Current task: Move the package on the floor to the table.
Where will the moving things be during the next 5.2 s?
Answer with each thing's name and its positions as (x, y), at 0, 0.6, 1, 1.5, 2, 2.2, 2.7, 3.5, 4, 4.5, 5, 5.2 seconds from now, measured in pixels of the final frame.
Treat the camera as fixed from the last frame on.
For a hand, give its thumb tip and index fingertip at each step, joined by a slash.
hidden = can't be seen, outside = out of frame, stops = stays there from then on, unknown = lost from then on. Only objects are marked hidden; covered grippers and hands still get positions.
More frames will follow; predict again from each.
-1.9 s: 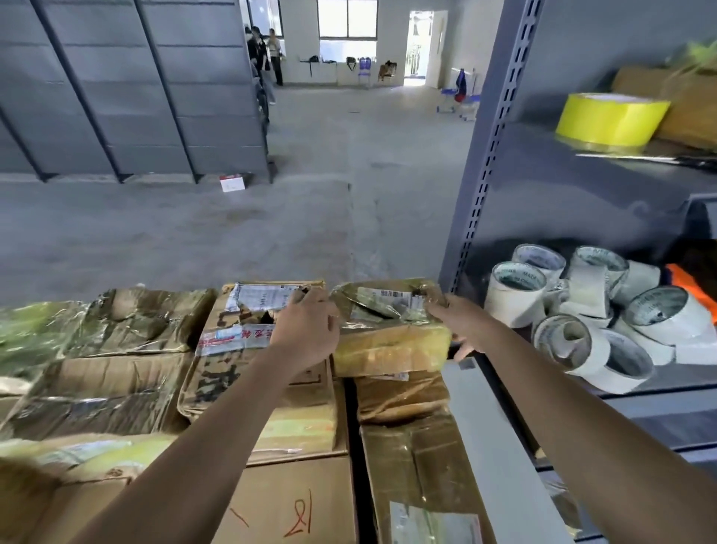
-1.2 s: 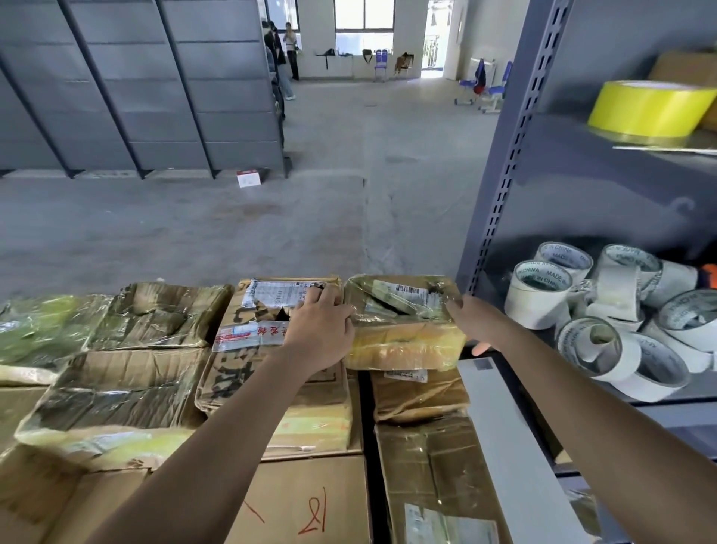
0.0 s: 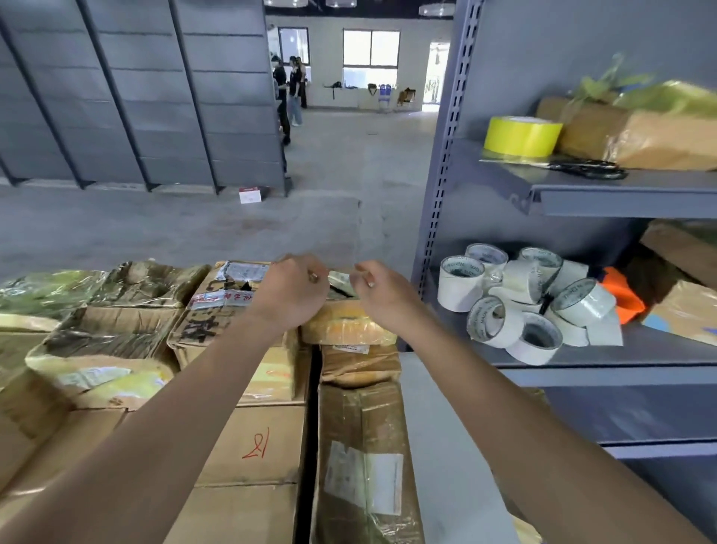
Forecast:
left hand: (314, 272)/(328, 272) (60, 411)/(88, 408) unknown
right hand: (352, 270)/(356, 261) (115, 389)/(160, 353) unknown

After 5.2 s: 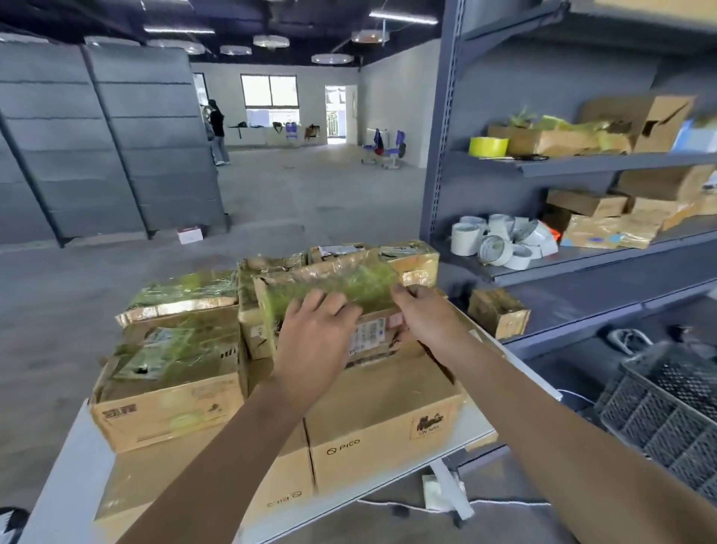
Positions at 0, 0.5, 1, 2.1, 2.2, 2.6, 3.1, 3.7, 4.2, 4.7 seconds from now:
cardboard box with white shipping label and green-taped side: (336, 308) (364, 291) (384, 284) (473, 290) (471, 289) (462, 277) (458, 275) (441, 275) (434, 267) (436, 268)
left hand: (339, 334)/(348, 320) (349, 311)/(305, 256) (366, 298)/(329, 246) (440, 265)/(413, 269) (441, 261)/(416, 269) (424, 256)/(422, 279) (469, 268)/(426, 254) (398, 268)/(389, 265) (415, 270)/(392, 264) (416, 274)/(401, 267)
right hand: (392, 279)/(391, 306) (419, 278)/(409, 294) (438, 267)/(435, 276) (497, 264)/(492, 271) (496, 252)/(493, 268) (483, 229)/(482, 257) (460, 244)/(464, 256) (458, 255)/(459, 262) (449, 250)/(449, 256) (446, 250)/(448, 248)

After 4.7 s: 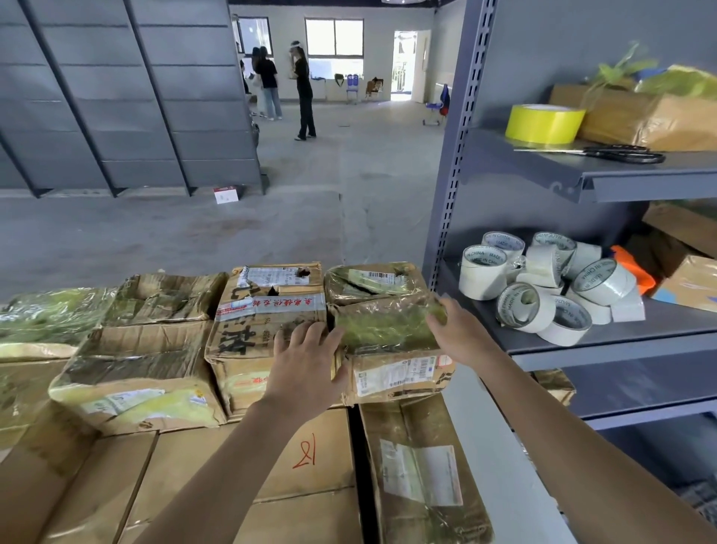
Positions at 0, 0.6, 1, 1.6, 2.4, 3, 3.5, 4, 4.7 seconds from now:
left hand: (348, 359)/(340, 331) (357, 364)/(347, 322) (349, 355)/(339, 321) (354, 354)/(341, 320) (217, 436)/(193, 395) unknown
right hand: (426, 310)/(437, 298) (426, 313)/(437, 295) (418, 304)/(428, 286) (413, 303)/(417, 285) (242, 371)/(233, 347) outside unknown

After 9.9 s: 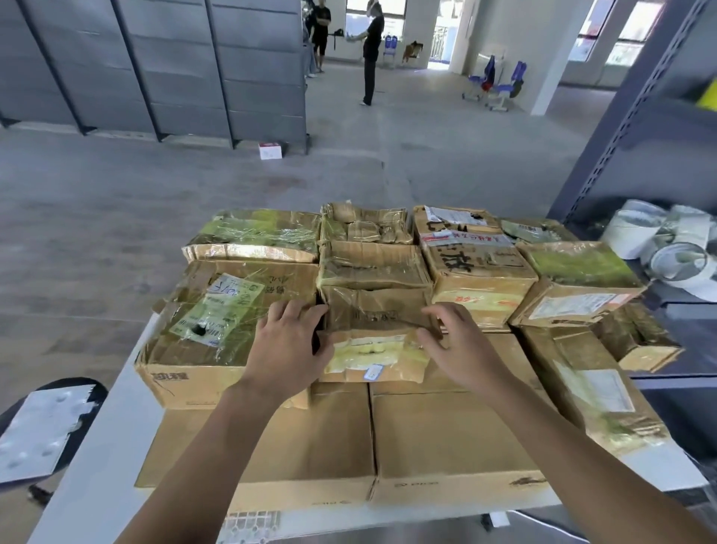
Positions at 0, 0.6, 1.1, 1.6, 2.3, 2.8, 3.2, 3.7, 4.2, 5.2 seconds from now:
small tape-wrapped box with red-bordered sticker: hidden hidden hidden outside outside outside outside outside outside (540, 444)
left hand: (330, 339)/(321, 312) (264, 448)/(250, 401) outside unknown
right hand: (418, 331)/(422, 312) (331, 398)/(327, 362) outside outside outside outside outside outside outside (625, 408)/(588, 385)

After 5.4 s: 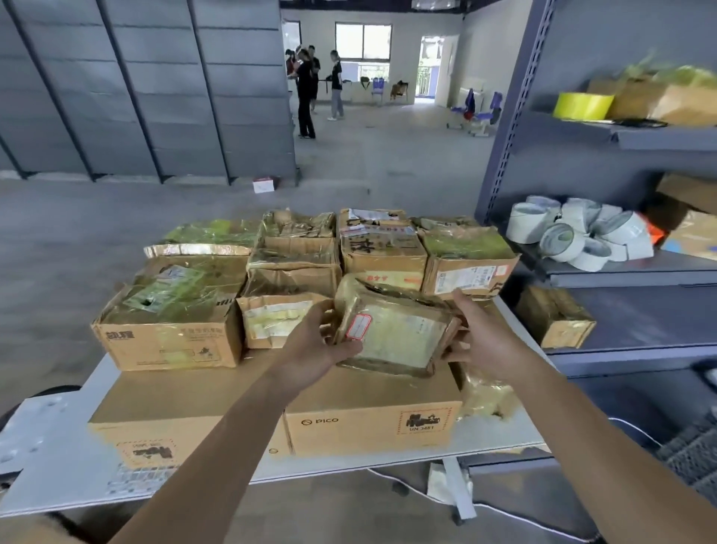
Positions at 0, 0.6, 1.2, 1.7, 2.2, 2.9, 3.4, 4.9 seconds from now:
small tape-wrapped box with red-bordered sticker: (394, 328) (406, 296) (378, 300) (381, 303) (381, 306) (396, 308) (391, 305) (377, 301)
left hand: (363, 343)/(346, 307) (362, 299)/(359, 266) (343, 311)/(340, 293) (345, 318)/(345, 292) (344, 312)/(347, 289) (375, 308)/(370, 287) (359, 298)/(360, 273) (342, 312)/(343, 296)
right hand: (447, 288)/(441, 298) (443, 265)/(446, 275) (407, 274)/(411, 293) (409, 277)/(414, 289) (396, 311)/(417, 289) (418, 285)/(423, 305) (415, 297)/(420, 288) (405, 294)/(414, 272)

